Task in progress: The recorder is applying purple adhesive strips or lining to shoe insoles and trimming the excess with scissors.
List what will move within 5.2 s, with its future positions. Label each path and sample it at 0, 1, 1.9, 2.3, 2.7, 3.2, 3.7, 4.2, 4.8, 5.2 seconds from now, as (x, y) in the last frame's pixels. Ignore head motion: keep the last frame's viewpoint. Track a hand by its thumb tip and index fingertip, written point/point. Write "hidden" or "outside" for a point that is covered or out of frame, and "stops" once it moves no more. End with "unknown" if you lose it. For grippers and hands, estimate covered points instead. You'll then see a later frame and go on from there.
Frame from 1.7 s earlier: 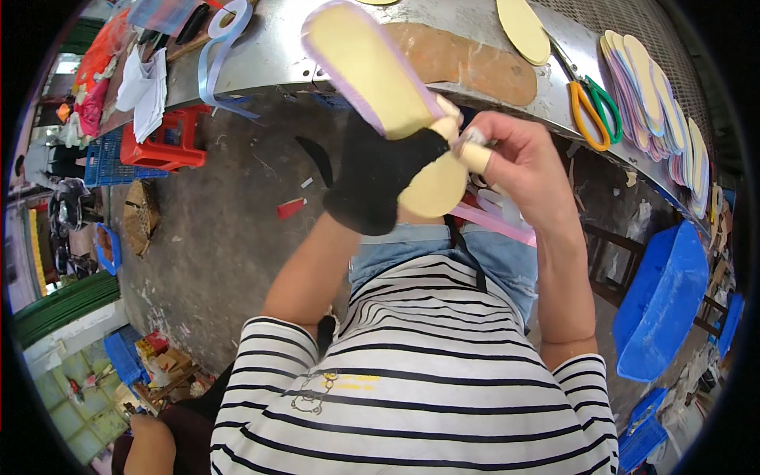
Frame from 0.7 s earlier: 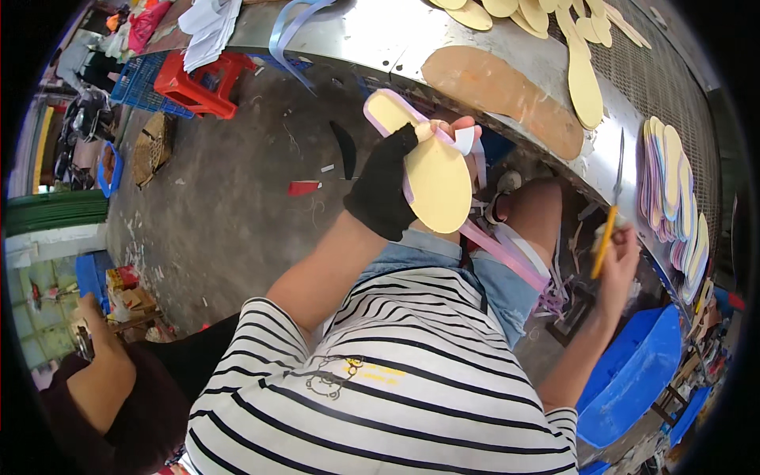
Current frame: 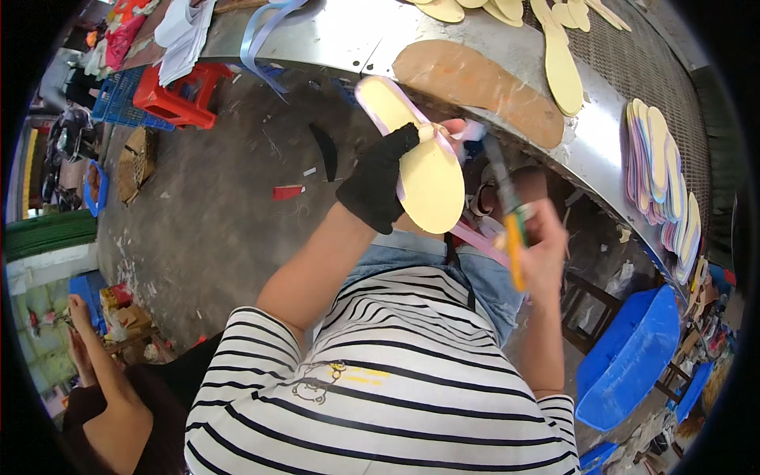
yellow insole with purple edging: (418, 157) (492, 205) (475, 174) (490, 169) (490, 161) (527, 194) (523, 194) (522, 193) (546, 191) (557, 187)
scissors with green and orange handles: (511, 214) (612, 132) (612, 132) (612, 132) (613, 128) (683, 140) (621, 121) (610, 116) (656, 151) (629, 141)
left hand: (430, 129)/(454, 128) (494, 214)/(496, 191) (502, 89)/(505, 102) (500, 158)/(499, 160) (505, 153)/(511, 158) (538, 175)/(541, 191) (535, 171)/(536, 183) (536, 174)/(536, 184) (547, 179)/(542, 188) (554, 172)/(546, 187)
right hand: (505, 225)/(527, 221) (526, 133)/(528, 145) (491, 179)/(506, 196) (542, 162)/(548, 164) (612, 145)/(624, 135) (685, 150)/(680, 119) (617, 138)/(617, 126) (606, 136)/(604, 127) (654, 156)/(644, 135) (625, 152)/(616, 145)

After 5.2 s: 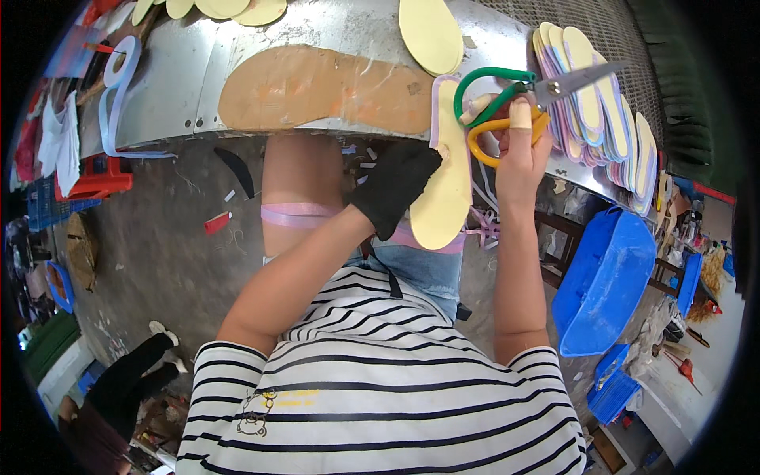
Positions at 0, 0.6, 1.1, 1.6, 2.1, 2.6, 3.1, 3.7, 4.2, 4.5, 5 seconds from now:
yellow insole with purple edging: (448, 169) (445, 156) (442, 128) (436, 123) (437, 120) (379, 144) (303, 204) (328, 192) (317, 272) (309, 299) (305, 230)
scissors with green and orange handles: (528, 101) (538, 130) (585, 158) (574, 120) (558, 80) (498, 74) (511, 73) stops
left hand: (439, 154)/(436, 171) (444, 175)/(445, 171) (444, 149)/(444, 169) (439, 148)/(440, 165) (433, 147)/(434, 166) (386, 189)/(386, 173) (302, 139)/(314, 119) (338, 117)/(350, 105) (331, 147)/(338, 149) (320, 92)/(323, 99) (289, 101)/(320, 103)
right hand: (529, 109)/(516, 99) (535, 138)/(518, 122) (561, 154)/(552, 125) (562, 124)/(546, 103) (549, 87)/(526, 80) (523, 61)/(532, 48) (343, 120)/(352, 139) (410, 150)/(409, 148) (405, 107)/(404, 120) (378, 134)/(394, 153) (441, 86)/(437, 103)

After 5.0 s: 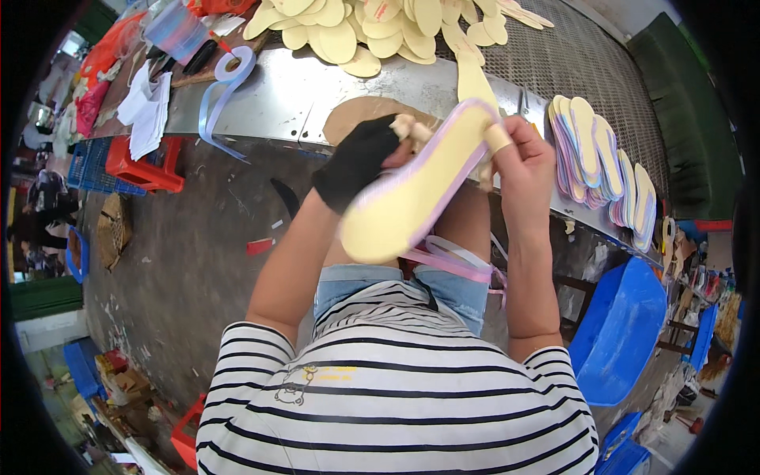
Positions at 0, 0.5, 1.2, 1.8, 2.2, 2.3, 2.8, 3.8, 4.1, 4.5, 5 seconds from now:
yellow insole with purple edging: (422, 184) (440, 139) (598, 136) stops
yellow insole: hidden hidden hidden hidden hidden hidden (405, 72) (418, 89) (435, 106) (469, 89) (444, 129)
yellow insole: (474, 81) (474, 81) (474, 81) (474, 81) (473, 96) (473, 91) (376, 68) (384, 95) (412, 109) (333, 82) (422, 75)
purple adhesive strip: hidden hidden (474, 156) (503, 179) (497, 167) (499, 170) (448, 172) (456, 193) (461, 184) (466, 175) (472, 176)
left hand: (410, 127)/(423, 133) (438, 149)/(431, 168) (432, 136)/(449, 126) (470, 87)/(481, 82) (465, 85)/(477, 81) (465, 75)/(474, 69) (398, 72)/(394, 72) (395, 91)/(393, 79) (426, 105)/(427, 96) (355, 81)/(369, 88) (427, 127)/(426, 124)
right hand: (491, 130)/(488, 139) (508, 165)/(507, 154) (511, 166)/(521, 146) (502, 135)/(500, 131) (503, 133)/(501, 131) (504, 136)/(502, 132) (448, 139)/(443, 134) (464, 107)/(459, 115) (453, 89)/(444, 91) (497, 75)/(492, 72) (471, 89)/(462, 88)

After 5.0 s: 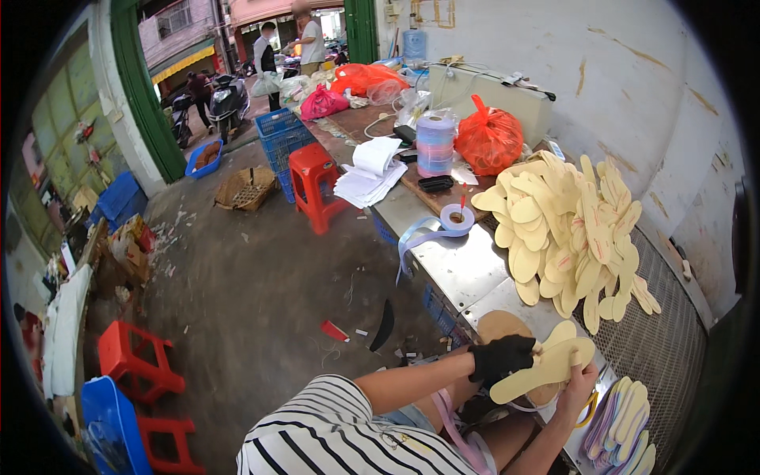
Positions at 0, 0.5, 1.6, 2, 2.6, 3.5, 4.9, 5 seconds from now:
yellow insole: (546, 369) (535, 370) (531, 382) (570, 379) (530, 348) (537, 357) (541, 352) (513, 351)
yellow insole: hidden hidden (544, 369) (491, 298) (505, 268) stops
purple adhesive strip: (540, 406) (537, 418) (528, 420) (562, 425) (553, 405) (561, 368) (554, 359) hidden
left hand: (539, 363)/(538, 360) (547, 352)/(547, 347) (535, 381)/(556, 355) (508, 272)/(517, 246) (538, 358)/(541, 352) (533, 369)/(540, 353) (549, 346)/(560, 333) (523, 353)/(536, 350)
right hand: (577, 354)/(573, 350) (576, 361)/(575, 361) (569, 368)/(558, 368) (612, 387)/(603, 391) (581, 369)/(580, 360) (564, 371)/(565, 364) (547, 383)/(552, 376) (530, 382)/(536, 373)

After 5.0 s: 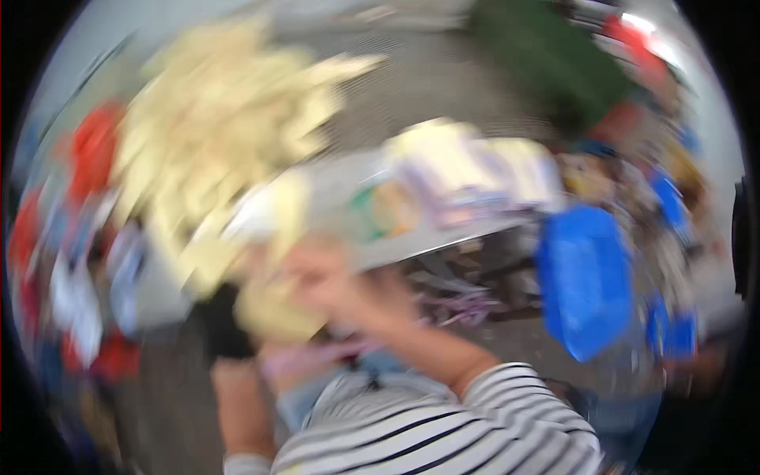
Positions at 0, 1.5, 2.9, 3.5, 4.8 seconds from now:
yellow insole: (243, 291) (221, 271) (252, 261) (276, 276) (275, 345)
purple adhesive strip: hidden (252, 274) (281, 273) (307, 297) (280, 295)
left hand: (256, 274)/(266, 249) (218, 253)/(228, 237) (273, 259)/(258, 238) (295, 278)/(284, 253) (281, 342)/(296, 332)
right hand: (293, 286)/(285, 273) (288, 290)/(289, 288) (301, 299)/(303, 300) (288, 248)/(291, 259) (339, 287)/(334, 275)

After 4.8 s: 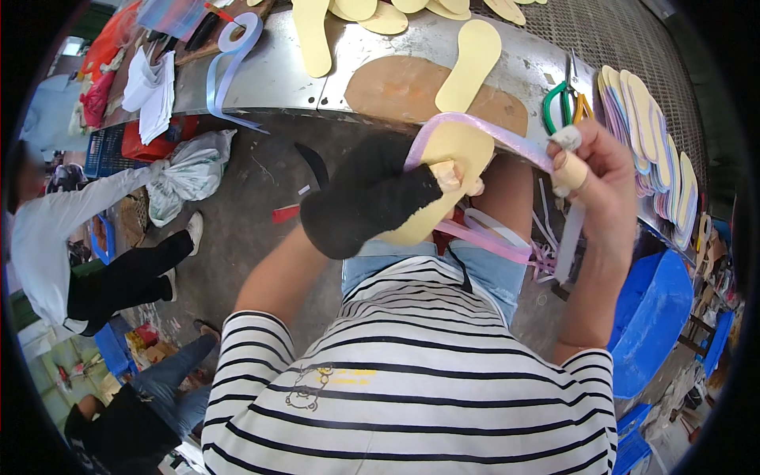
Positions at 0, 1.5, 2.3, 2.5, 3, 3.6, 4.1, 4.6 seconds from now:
scissors with green and orange handles: (568, 97) (568, 97) (568, 97) (570, 101) (531, 230) (477, 262) (560, 145) (568, 116)
yellow insole: (437, 180) (421, 134) (414, 164) (403, 175) (393, 187) (421, 215) (433, 174) (444, 143)
purple adhesive strip: (481, 125) (422, 89) (416, 109) (395, 123) (384, 145) (416, 170) (426, 125) (452, 101)
left hand: (458, 180)/(468, 180) (446, 119)/(450, 109) (443, 149)/(444, 138) (413, 146)/(419, 139) (386, 149)/(400, 146) (428, 185)/(438, 182) (457, 167)/(454, 151) (473, 145)/(474, 136)
right hand: (556, 163)/(554, 146) (460, 137)/(458, 131) (495, 135)/(482, 117) (568, 117)/(586, 102) (505, 248)/(515, 211) (456, 280)/(484, 262) (558, 160)/(578, 159) (476, 184)/(485, 190)

